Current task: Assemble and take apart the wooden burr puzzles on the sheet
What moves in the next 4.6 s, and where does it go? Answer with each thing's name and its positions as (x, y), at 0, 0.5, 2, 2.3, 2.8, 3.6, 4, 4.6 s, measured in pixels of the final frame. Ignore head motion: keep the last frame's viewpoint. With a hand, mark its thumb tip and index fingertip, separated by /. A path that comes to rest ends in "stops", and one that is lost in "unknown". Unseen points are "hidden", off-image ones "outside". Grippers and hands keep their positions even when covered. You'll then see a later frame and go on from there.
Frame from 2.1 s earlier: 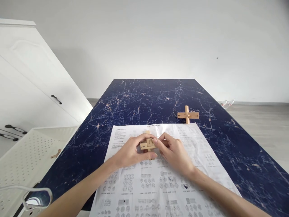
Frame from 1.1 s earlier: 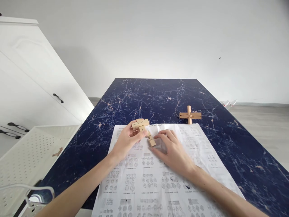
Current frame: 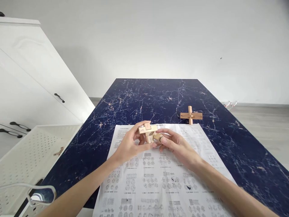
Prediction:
pale wooden burr puzzle: (148, 131) (153, 140) (164, 124) (185, 123) stops
left hand: (157, 144)/(151, 124) (159, 156)/(157, 130) (154, 138)/(151, 125) (153, 136)/(152, 130) (153, 137)/(154, 137) stops
right hand: (159, 138)/(155, 133) (160, 140)/(154, 135) (168, 126)/(164, 138) (178, 125)/(175, 126) (162, 134)/(167, 143) stops

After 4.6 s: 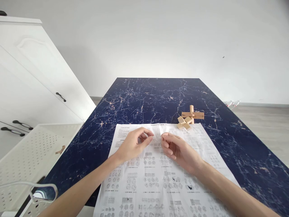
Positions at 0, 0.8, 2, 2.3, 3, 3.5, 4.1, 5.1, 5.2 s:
brown wooden cross puzzle: (192, 115) (192, 115) (192, 115) (192, 114) (194, 113) (158, 135) (150, 140) (150, 143) (150, 143)
left hand: (154, 137)/(155, 138) (155, 136)/(155, 138) (154, 139)/(155, 139) (154, 138)/(155, 139) (154, 137)/(155, 139) (162, 158)/(153, 123) (161, 160)/(157, 128) (159, 160)/(158, 130) (159, 159)/(158, 128)
right hand: (162, 134)/(167, 144) (163, 133)/(167, 143) (212, 109)/(214, 117) (196, 111)/(203, 114) (205, 109)/(203, 115) (167, 132)/(169, 136) (159, 140)/(160, 142) (160, 143)/(160, 147) (160, 143)/(159, 145)

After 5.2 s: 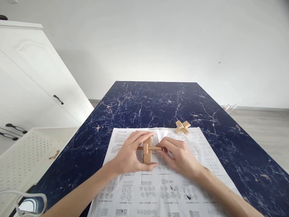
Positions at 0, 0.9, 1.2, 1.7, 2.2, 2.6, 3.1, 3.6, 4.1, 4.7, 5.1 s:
brown wooden cross puzzle: (147, 149) (149, 145) (149, 146) (149, 148) (150, 149) (150, 152) (150, 153) (149, 155) (150, 157) (150, 151) (150, 151)
left hand: (156, 167)/(156, 134) (155, 165)/(152, 130) (154, 165)/(154, 133) (153, 169)/(153, 135) (154, 171)/(155, 135) (154, 176)/(155, 136) (152, 177)/(154, 138) (152, 179)/(156, 142) (151, 180)/(156, 141) (152, 174)/(155, 137) (152, 172)/(153, 131)
right hand: (158, 149)/(157, 152) (160, 148)/(159, 146) (160, 149)/(158, 150) (160, 151)/(157, 151) (160, 152)/(159, 155) (157, 155)/(160, 158) (157, 156)/(163, 163) (157, 158)/(164, 165) (156, 159)/(165, 166) (159, 155)/(162, 163) (160, 155)/(159, 162)

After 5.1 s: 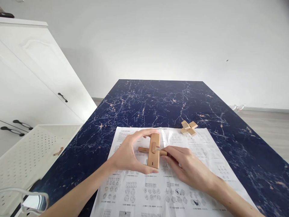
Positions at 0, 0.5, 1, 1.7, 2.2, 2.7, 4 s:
pale wooden burr puzzle: (189, 128) (189, 128) (189, 128) (189, 128) (189, 128) (189, 128) (159, 140)
brown C-notched slat: hidden (135, 134) (123, 135) stops
brown slotted slat: hidden (155, 144) (153, 152) (141, 133) (138, 134) hidden (130, 132)
brown side-notched slat: hidden (151, 143) (150, 149) (159, 133) (145, 136) (139, 136) (137, 130)
left hand: (158, 174)/(158, 131) (141, 139)/(135, 120) (161, 174)/(160, 132) (149, 142)/(143, 121) (143, 135)/(141, 123) (145, 140)/(145, 129) (154, 151)/(153, 134)
right hand: (165, 155)/(164, 163) (163, 146)/(172, 158) (159, 150)/(169, 165) (165, 138)/(169, 150) (158, 154)/(149, 144) (163, 144)/(158, 143) (163, 147)/(163, 157)

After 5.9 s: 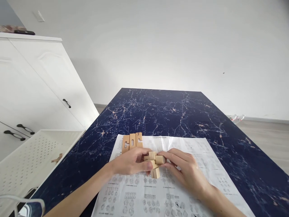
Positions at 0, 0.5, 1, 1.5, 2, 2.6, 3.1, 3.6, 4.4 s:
pale wooden burr puzzle: (154, 162) (155, 158) (158, 155) (157, 155) (153, 150) (157, 151) (154, 154) hidden hidden
pale notched wooden block: hidden hidden hidden hidden hidden hidden hidden (151, 147) (141, 146)
pale notched wooden block: hidden hidden hidden hidden hidden hidden hidden (161, 154) (158, 141)
left hand: (157, 166)/(158, 167) (152, 150)/(164, 153) (153, 149)/(158, 152) (151, 145)/(155, 156) (147, 137)/(149, 149) (154, 146)/(156, 145) (147, 149)/(164, 156) (146, 145)/(162, 144) (154, 146)/(152, 135)
right hand: (162, 161)/(155, 158) (162, 161)/(158, 163) (164, 158)/(163, 164) (164, 158)/(163, 165) (166, 154)/(162, 156) (162, 158)/(160, 159) (160, 157)/(161, 164) (161, 156)/(161, 164) (164, 149)/(171, 161)

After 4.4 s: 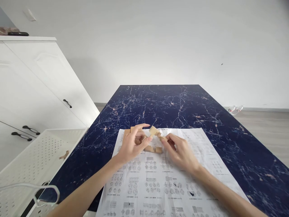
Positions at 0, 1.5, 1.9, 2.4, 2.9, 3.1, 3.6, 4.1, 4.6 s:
brown C-notched slat: (127, 132) (127, 132) (127, 132) (127, 132) (127, 132) (127, 132) (127, 132) (127, 132) (136, 138)
pale notched wooden block: (141, 138) (144, 132) stops
pale notched wooden block: (154, 149) (150, 138) stops
left hand: (152, 137)/(150, 127) (155, 153)/(151, 157) (157, 160)/(150, 165) (156, 161)/(150, 166) (156, 160)/(149, 165) (156, 160)/(150, 165) (155, 160)/(149, 165) (143, 139)/(139, 148) (142, 145)/(139, 125)
right hand: (162, 139)/(168, 149) (163, 141)/(163, 140) (162, 147)/(156, 147) (161, 152)/(157, 155) stops

